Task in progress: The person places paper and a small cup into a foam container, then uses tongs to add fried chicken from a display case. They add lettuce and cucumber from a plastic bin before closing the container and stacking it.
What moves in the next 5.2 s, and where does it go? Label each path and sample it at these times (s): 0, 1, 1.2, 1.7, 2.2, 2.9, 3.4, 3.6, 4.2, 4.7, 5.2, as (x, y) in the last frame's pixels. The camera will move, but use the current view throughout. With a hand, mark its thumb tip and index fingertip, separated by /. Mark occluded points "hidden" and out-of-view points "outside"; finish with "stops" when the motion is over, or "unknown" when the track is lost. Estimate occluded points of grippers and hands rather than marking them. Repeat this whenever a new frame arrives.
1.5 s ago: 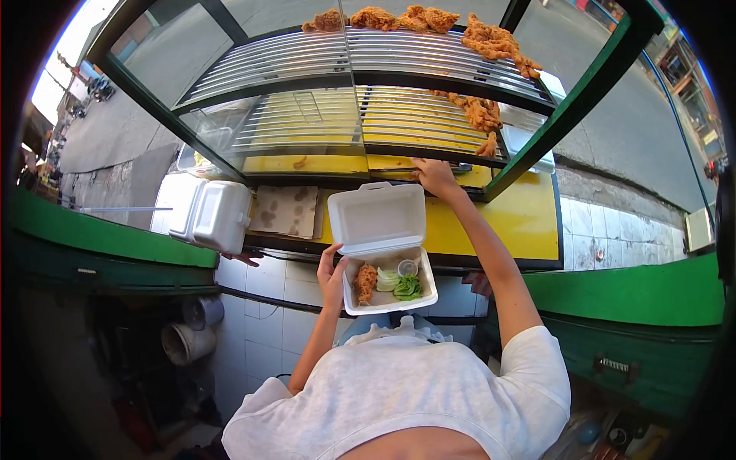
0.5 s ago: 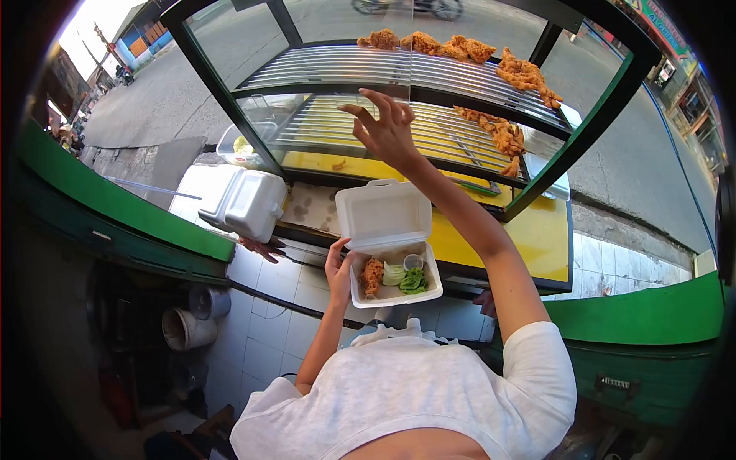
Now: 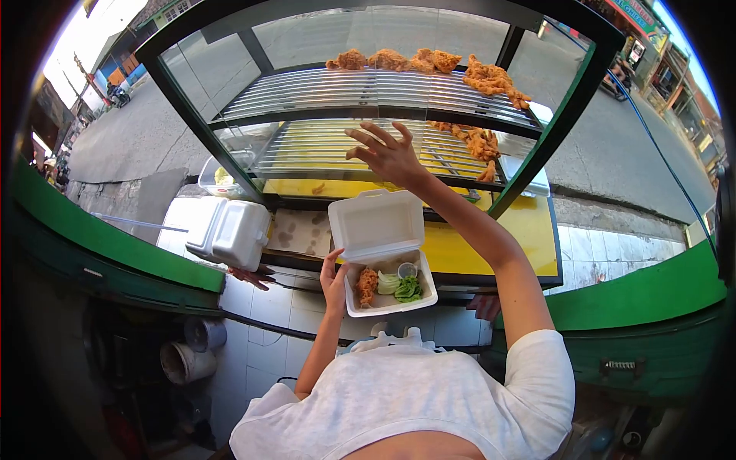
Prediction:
white foam clamshell container: (382, 254) (424, 249) (423, 247) (412, 249) (407, 254) (410, 256) (413, 253) (411, 252) (479, 264) (546, 245) (537, 224)
sliding glass door: (370, 109) (454, 116) (450, 115) (453, 117) (446, 128) stops
left hand: (347, 264)/(342, 250) (390, 251)/(387, 236) (387, 250)/(385, 235) (377, 252)/(374, 237) (373, 246)/(364, 236) (373, 250)/(376, 239) (412, 273)/(400, 247) (413, 275)/(394, 243) (475, 280)/(460, 241) (546, 247)/(532, 220) (537, 222)/(519, 201)
right hand: (364, 153)/(355, 157) (468, 161)/(462, 147) (457, 154)/(451, 147) (473, 158)/(472, 161) (414, 209)/(415, 196) (428, 281)/(430, 277) (427, 285)/(429, 277) (443, 249)/(455, 238) (506, 272)/(513, 264) (571, 249)/(571, 246) (540, 171)/(541, 175)

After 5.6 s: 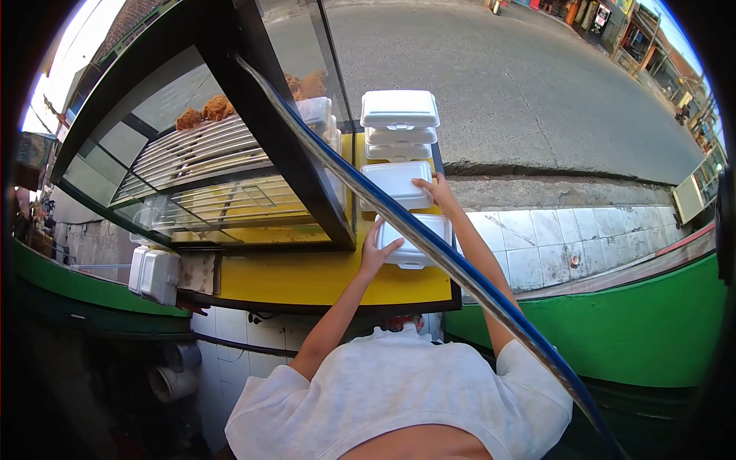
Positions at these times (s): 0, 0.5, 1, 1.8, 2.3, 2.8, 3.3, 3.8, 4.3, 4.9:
white foam clamshell container: (415, 239) (409, 207) (402, 202) (403, 201) (386, 206) hidden hidden hidden hidden hidden
white foam clamshell container: (397, 185) (422, 159) (403, 172) (404, 174) (404, 173) (404, 173) hidden hidden hidden hidden
left hand: (401, 241)/(384, 217) (394, 208)/(373, 190) (380, 187)/(371, 176) (381, 214)/(365, 198) (299, 351)/(301, 351) (271, 414)/(272, 413) (159, 334)/(159, 330) (137, 296)/(121, 289) (139, 296)/(120, 284) (139, 296)/(121, 283)
right hand: (413, 181)/(428, 176) (453, 158)/(457, 160) (431, 163)/(439, 165) (432, 183)/(448, 169) (336, 317)/(340, 320) (276, 356)/(278, 352) (139, 307)/(132, 293) (145, 298)/(134, 279) stops

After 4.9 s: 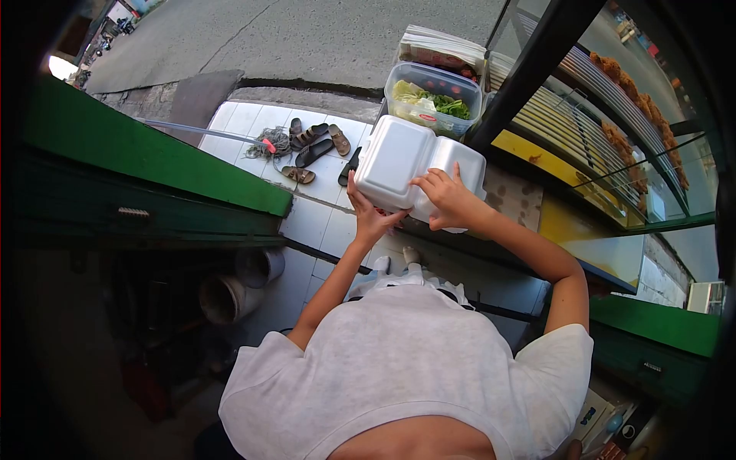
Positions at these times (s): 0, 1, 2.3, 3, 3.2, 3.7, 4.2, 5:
white foam clamshell container: (420, 172) (423, 119) (413, 145) (428, 144) (428, 143) (425, 139) (431, 142) (428, 146)
grease-spotted brown paper sheet: (513, 199) hidden (509, 198) (476, 178) (459, 180) (451, 177) (443, 176) (432, 174)
left hand: (410, 211)/(350, 174) (408, 217)/(354, 180) (388, 145)/(373, 117) (405, 150)/(390, 119) (403, 147)/(388, 117) (398, 143)/(381, 114) (406, 145)/(384, 108) (419, 172)/(395, 116)
right hand: (434, 220)/(414, 182) (470, 149)/(443, 130) (494, 220)/(495, 210) (466, 206)/(472, 198) (433, 216)/(441, 209) (443, 198)/(448, 194) (427, 205)/(424, 203) (423, 197)/(410, 182)

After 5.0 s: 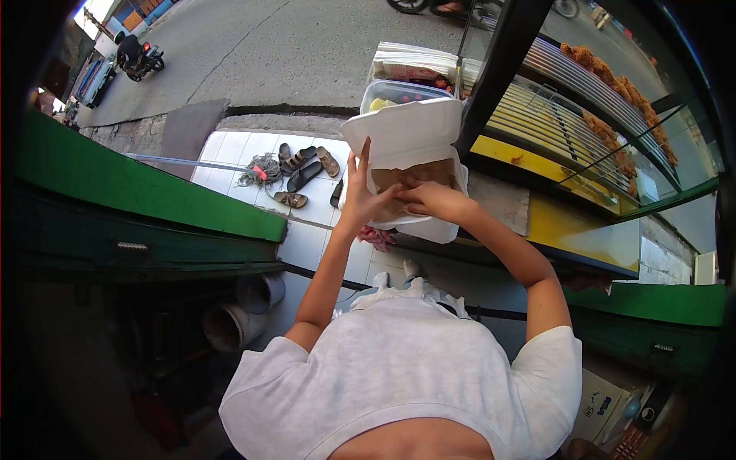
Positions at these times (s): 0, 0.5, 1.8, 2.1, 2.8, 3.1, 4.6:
white foam clamshell container: (409, 161) (422, 157) (316, 113) (318, 107) (320, 101) (320, 102) (375, 144)
grease-spotted brown paper sheet: (414, 187) (419, 181) (333, 142) (334, 135) (336, 130) (336, 131) (377, 185)
left hand: (398, 187)/(369, 136) (389, 185)/(366, 148) (285, 126)/(266, 111) (288, 119)/(271, 106) (288, 112)/(273, 100) (289, 113)/(274, 99) (337, 146)/(326, 125)
right hand: (405, 211)/(391, 198) (408, 205)/(401, 183) (385, 73)/(376, 66) (381, 73)/(374, 62) (372, 88)/(379, 71) (372, 87)/(380, 71) (376, 168)/(376, 157)

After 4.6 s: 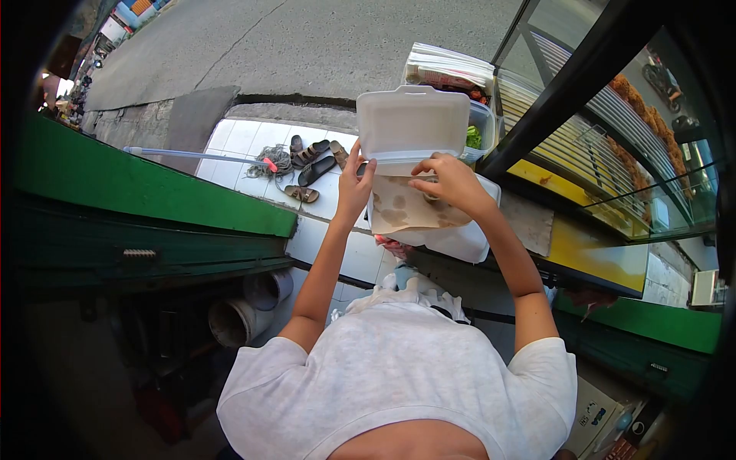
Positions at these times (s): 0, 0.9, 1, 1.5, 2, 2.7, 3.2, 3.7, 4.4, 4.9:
white foam clamshell container: (414, 161) (416, 162) (414, 161) (415, 159) (411, 161) (526, 295) (602, 309) (612, 284) (612, 267) (603, 270)
grease-spotted brown paper sheet: (414, 205) (414, 197) (414, 196) (411, 198) (411, 196) (501, 327) (586, 333) (599, 304) (604, 292) (598, 295)
small sauce cup: hidden (441, 188) (441, 187) (437, 192) (443, 184) (526, 330) (598, 335) (609, 309) (615, 290) (610, 288)
sliding glass door: hidden hidden hidden hidden hidden (639, 167) (639, 167) (639, 167) (647, 168) (625, 148)
left hand: (373, 160)/(361, 136) (376, 157)/(359, 135) (376, 157)/(360, 133) (376, 158)/(357, 132) (373, 169)/(359, 136) (491, 284)/(499, 245) (586, 302)/(598, 275) (600, 274)/(606, 252) (597, 267)/(600, 244) (587, 279)/(588, 256)
right hand: (418, 190)/(416, 177) (417, 173)/(416, 171) (413, 175)/(409, 171) (423, 204)/(417, 193) (442, 206)/(437, 183) (545, 316)/(554, 299) (619, 338)/(627, 329) (670, 239)/(676, 232) (666, 234)/(673, 225) (654, 217)/(662, 207)

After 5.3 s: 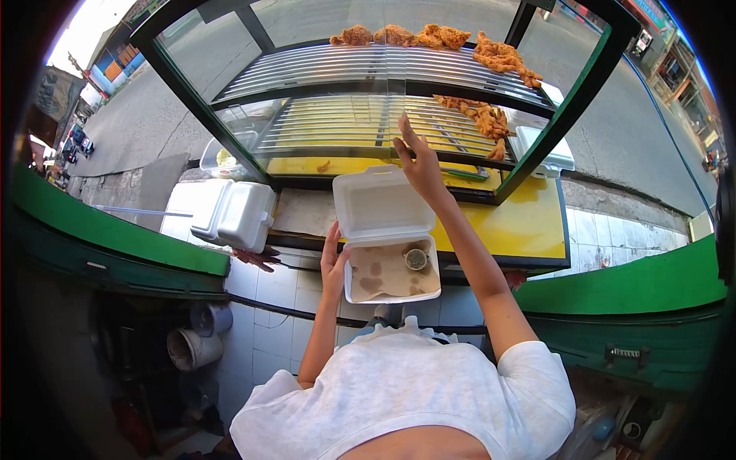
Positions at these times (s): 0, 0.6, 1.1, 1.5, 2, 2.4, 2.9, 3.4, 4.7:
white foam clamshell container: (388, 237) (372, 234) (374, 232) (375, 235) (381, 239) (385, 243) (391, 239) (392, 247) (397, 244)
small sauce cup: (415, 260) (400, 253) (403, 253) (403, 255) (408, 261) (411, 266) (416, 263) stops
green-handled metal tongs: (446, 171) (446, 171) (450, 170) (458, 194) (471, 222) (470, 216) (491, 188) (506, 147) (484, 160)
small fried chicken piece: (497, 151) (497, 151) (497, 151) (497, 151) (497, 151) (497, 151) (497, 151) hidden (440, 134)
left hand: (350, 250)/(336, 222) (337, 248)/(324, 222) (338, 248)/(329, 224) (339, 249)/(331, 225) (344, 251)/(337, 228) (347, 255)/(342, 232) (353, 247)/(350, 226) (354, 255)/(353, 231) (359, 250)/(356, 228)
right hand: (396, 142)/(404, 112) (432, 180)/(429, 170) (450, 174)/(458, 164) (450, 205)/(462, 201) (457, 238)/(477, 222) (451, 229)/(481, 199) (495, 215)/(509, 200) (492, 144)/(507, 136) (475, 168)/(481, 150)

